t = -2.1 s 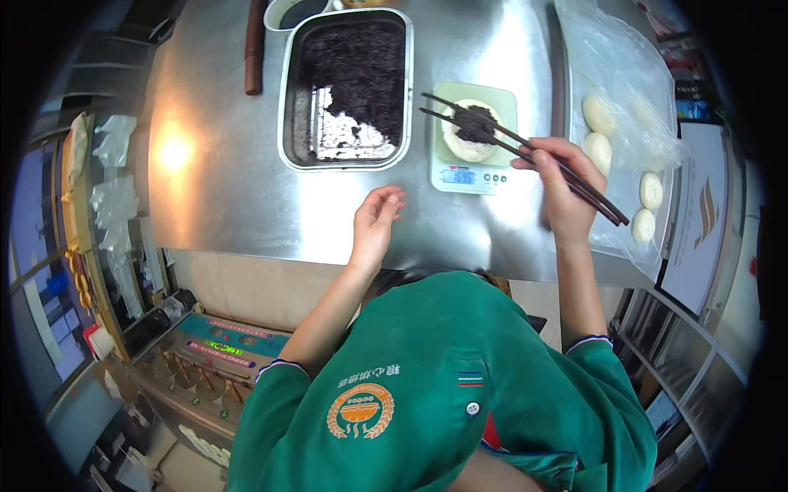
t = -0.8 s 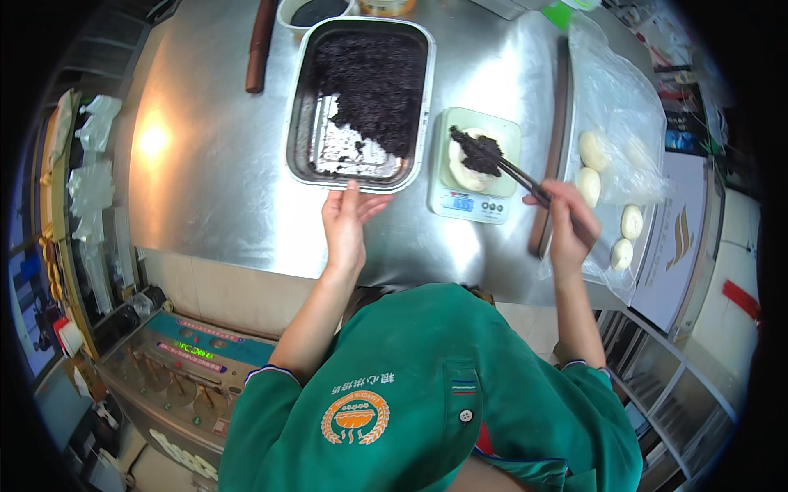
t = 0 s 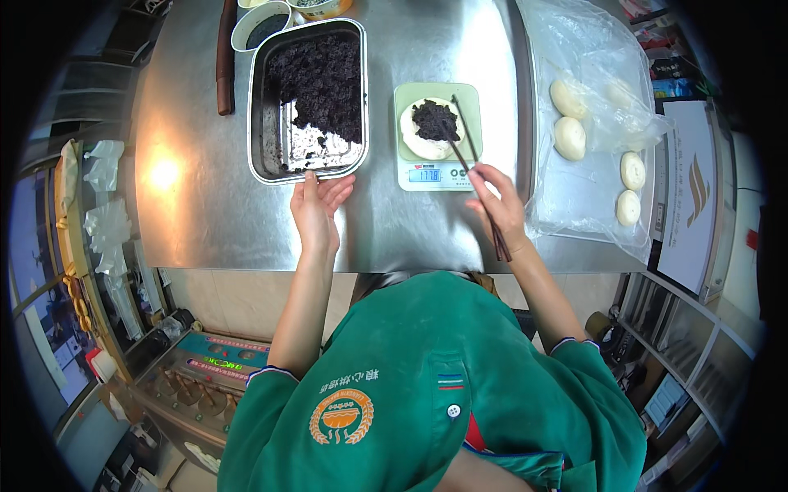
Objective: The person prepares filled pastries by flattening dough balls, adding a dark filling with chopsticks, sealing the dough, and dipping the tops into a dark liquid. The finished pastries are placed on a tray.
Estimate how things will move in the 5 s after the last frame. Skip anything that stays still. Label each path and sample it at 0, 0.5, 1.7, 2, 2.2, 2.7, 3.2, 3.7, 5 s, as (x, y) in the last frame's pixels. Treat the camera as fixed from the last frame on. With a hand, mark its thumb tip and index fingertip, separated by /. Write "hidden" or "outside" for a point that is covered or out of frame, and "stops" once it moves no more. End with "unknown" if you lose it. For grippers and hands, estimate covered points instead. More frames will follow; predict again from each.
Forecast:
dark wooden chopsticks: (478, 182) (505, 200) (321, 134) (318, 142) (353, 142) (463, 196) (334, 196) (295, 159) (295, 159)
white dough piece with dark filling: (432, 128) (432, 128) (432, 128) (432, 128) (432, 128) (432, 128) (432, 128) (432, 128) (442, 154)
left hand: (306, 172)/(320, 178) (305, 175)/(322, 177) (306, 176)/(323, 176) (310, 176)/(327, 175) (310, 176)/(327, 175) (301, 177)/(317, 179) (303, 183)/(315, 180) (398, 182)/(393, 166) (401, 121)/(447, 113)
right hand: (467, 204)/(474, 175) (498, 228)/(505, 200) (313, 130)/(314, 125) (307, 139)/(308, 136) (355, 137)/(348, 137) (457, 227)/(466, 202) (334, 201)/(327, 189) (427, 140)/(423, 126) (474, 138)/(477, 133)

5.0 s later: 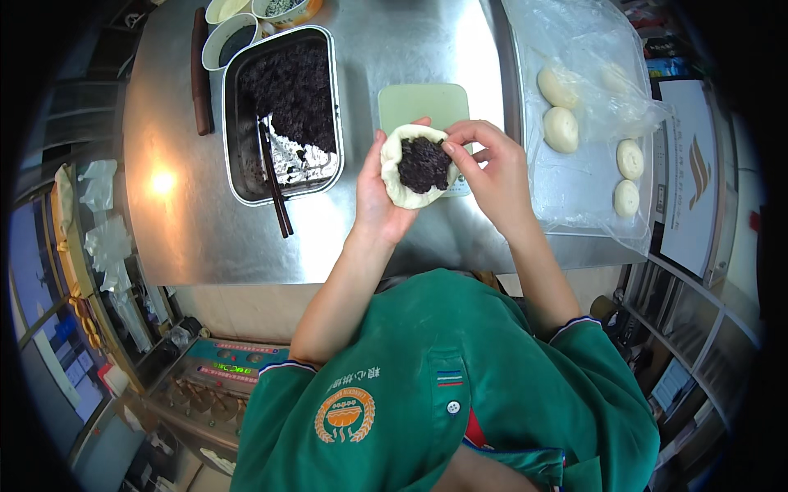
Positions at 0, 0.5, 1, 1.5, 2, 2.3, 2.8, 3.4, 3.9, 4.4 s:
white dough piece with dark filling: (417, 166) (415, 168) (423, 175) (427, 160) (435, 166) (444, 170) (448, 165) (460, 161) (445, 171) (448, 160)
left hand: (374, 131)/(423, 117) (374, 135)/(414, 125) (396, 137)/(425, 133) (381, 133)/(427, 127) (412, 132)/(437, 138) (388, 122)/(436, 123) (417, 132)/(451, 133) (379, 116)/(455, 115) (429, 119)/(459, 130) (372, 112)/(448, 111)
right hand: (452, 145)/(455, 139) (455, 149)/(456, 143) (446, 159)/(446, 151) (446, 152)/(448, 140) (442, 173)/(441, 160) (456, 176)/(453, 159) (456, 177)/(456, 164) (469, 181)/(473, 159) (462, 194)/(457, 183) (468, 183)/(471, 160)

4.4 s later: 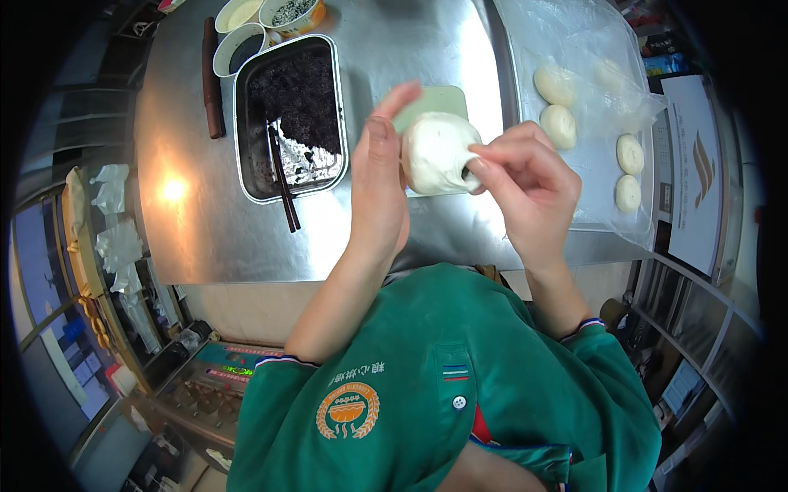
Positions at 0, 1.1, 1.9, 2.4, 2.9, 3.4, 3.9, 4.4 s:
white dough piece with dark filling: (441, 154) (444, 187) (438, 178) (344, 203) (227, 200) (231, 198) (366, 66) (435, 58)
paper cup of black sesame seeds: (240, 50) (240, 50) (240, 50) (240, 50) (232, 56) (222, 43) (424, 54) (423, 51)
left hand: (367, 110)/(440, 109) (418, 141)/(452, 146) (397, 176)/(438, 154) (269, 177)/(347, 140) (183, 196)/(217, 167) (199, 194)/(224, 168) (361, 45)/(372, 45) (435, 64)/(435, 41)
right hand: (460, 174)/(461, 151) (463, 193)/(459, 179) (496, 196)/(489, 118) (319, 238)/(327, 120) (260, 49)/(271, 41) (251, 19)/(264, 23) (463, 50)/(468, 70) (493, 83)/(492, 85)

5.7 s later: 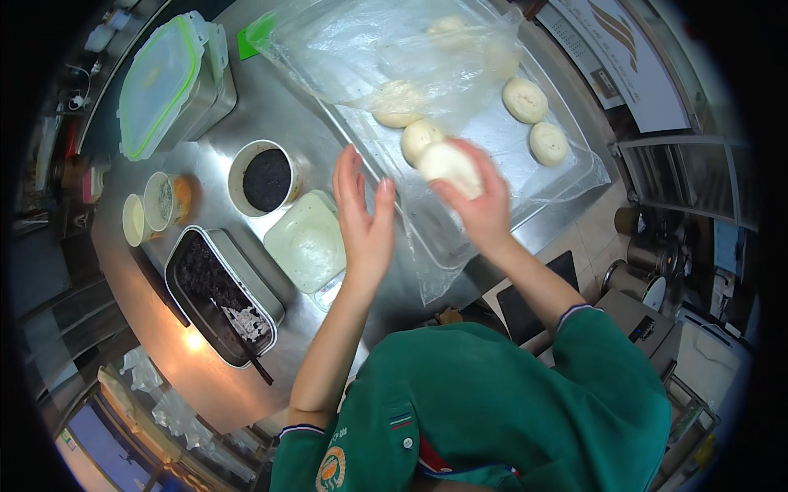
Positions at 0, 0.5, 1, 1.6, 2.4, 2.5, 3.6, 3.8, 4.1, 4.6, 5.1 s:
dark wooden chopsticks: (241, 341) (241, 341) (241, 341) (241, 341) (241, 341) (241, 341) (221, 270) (239, 299) (245, 318) (208, 282) (250, 300)
white dough piece with dark filling: (449, 171) (491, 183) stops
white dough piece: (422, 141) (429, 141) (317, 349) (303, 364) (295, 385) (292, 381) (290, 346) stops
left hand: (383, 165)/(358, 147) (440, 141)/(416, 137) (316, 341)/(304, 334) (279, 364)/(266, 347) (273, 384)/(272, 364) (268, 387)/(263, 366) (263, 360)/(262, 340) (264, 361)/(262, 341) unknown
right hand: (431, 187)/(445, 144) (502, 196)/(514, 162) (410, 238)/(398, 213) (340, 369)/(306, 352) (290, 381)/(267, 383) (262, 353)/(241, 362) (214, 285)/(224, 280) (235, 311)/(239, 306) (244, 329)/(241, 327) (208, 298)/(216, 291) (241, 307)/(249, 304)

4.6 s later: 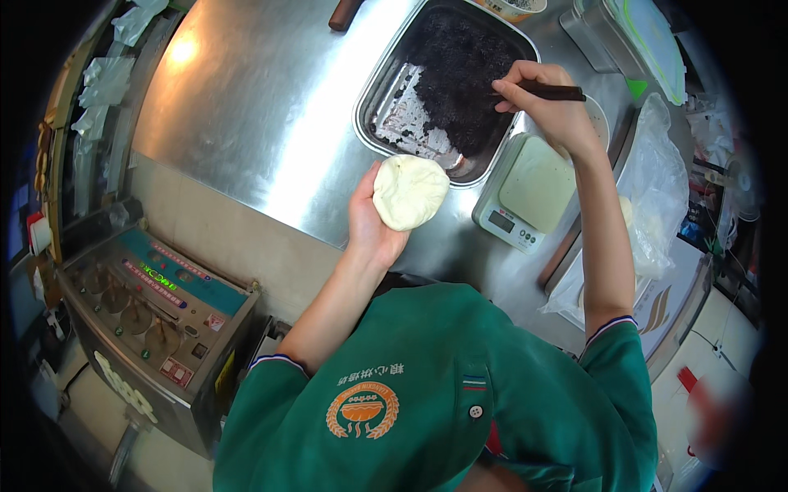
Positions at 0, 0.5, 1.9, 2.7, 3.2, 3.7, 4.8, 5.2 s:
dark wooden chopsticks: (523, 92) (528, 158) (572, 223) (567, 259) (595, 218) (549, 174) (552, 192) (551, 174)
white dough piece: (410, 192) (409, 190) (508, 204) (538, 188) stops
left hand: (373, 164)/(407, 154) (370, 167)/(405, 155) (485, 163)/(527, 158) (489, 195)/(488, 176) (432, 166)/(431, 176) (447, 174)/(454, 181) (446, 174)/(454, 185) (445, 175)/(456, 179)
right hand: (498, 88)/(507, 98) (518, 147)/(517, 154) (624, 249)/(607, 243) (606, 252)/(587, 231) (606, 227)/(600, 213) (536, 166)/(538, 164) (553, 183)/(549, 187) (540, 162)/(537, 169)

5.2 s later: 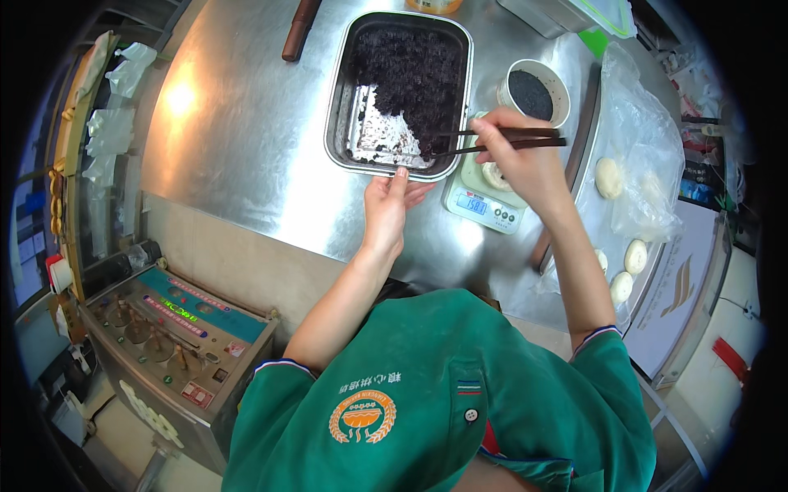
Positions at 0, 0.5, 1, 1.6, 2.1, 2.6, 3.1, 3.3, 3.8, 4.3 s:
dark wooden chopsticks: (495, 140) (480, 176) (549, 140) (568, 203) (567, 195) (567, 193) (577, 198) (576, 201) (569, 209) (576, 209)
left hand: (401, 168)/(416, 171) (403, 169)/(419, 171) (401, 164)/(412, 176) (390, 164)/(396, 173) (388, 163)/(398, 171) (389, 161)/(399, 169) (388, 165)/(402, 175) (391, 168)/(404, 182) stops
right hand: (472, 128)/(477, 138) (464, 180)/(475, 168) (589, 147)/(570, 143) (594, 214)/(581, 203) (599, 201)/(580, 189) (594, 198)/(577, 186) (609, 212)/(591, 198) (602, 215)/(588, 202) (596, 217)/(580, 207) (594, 209)/(579, 201)

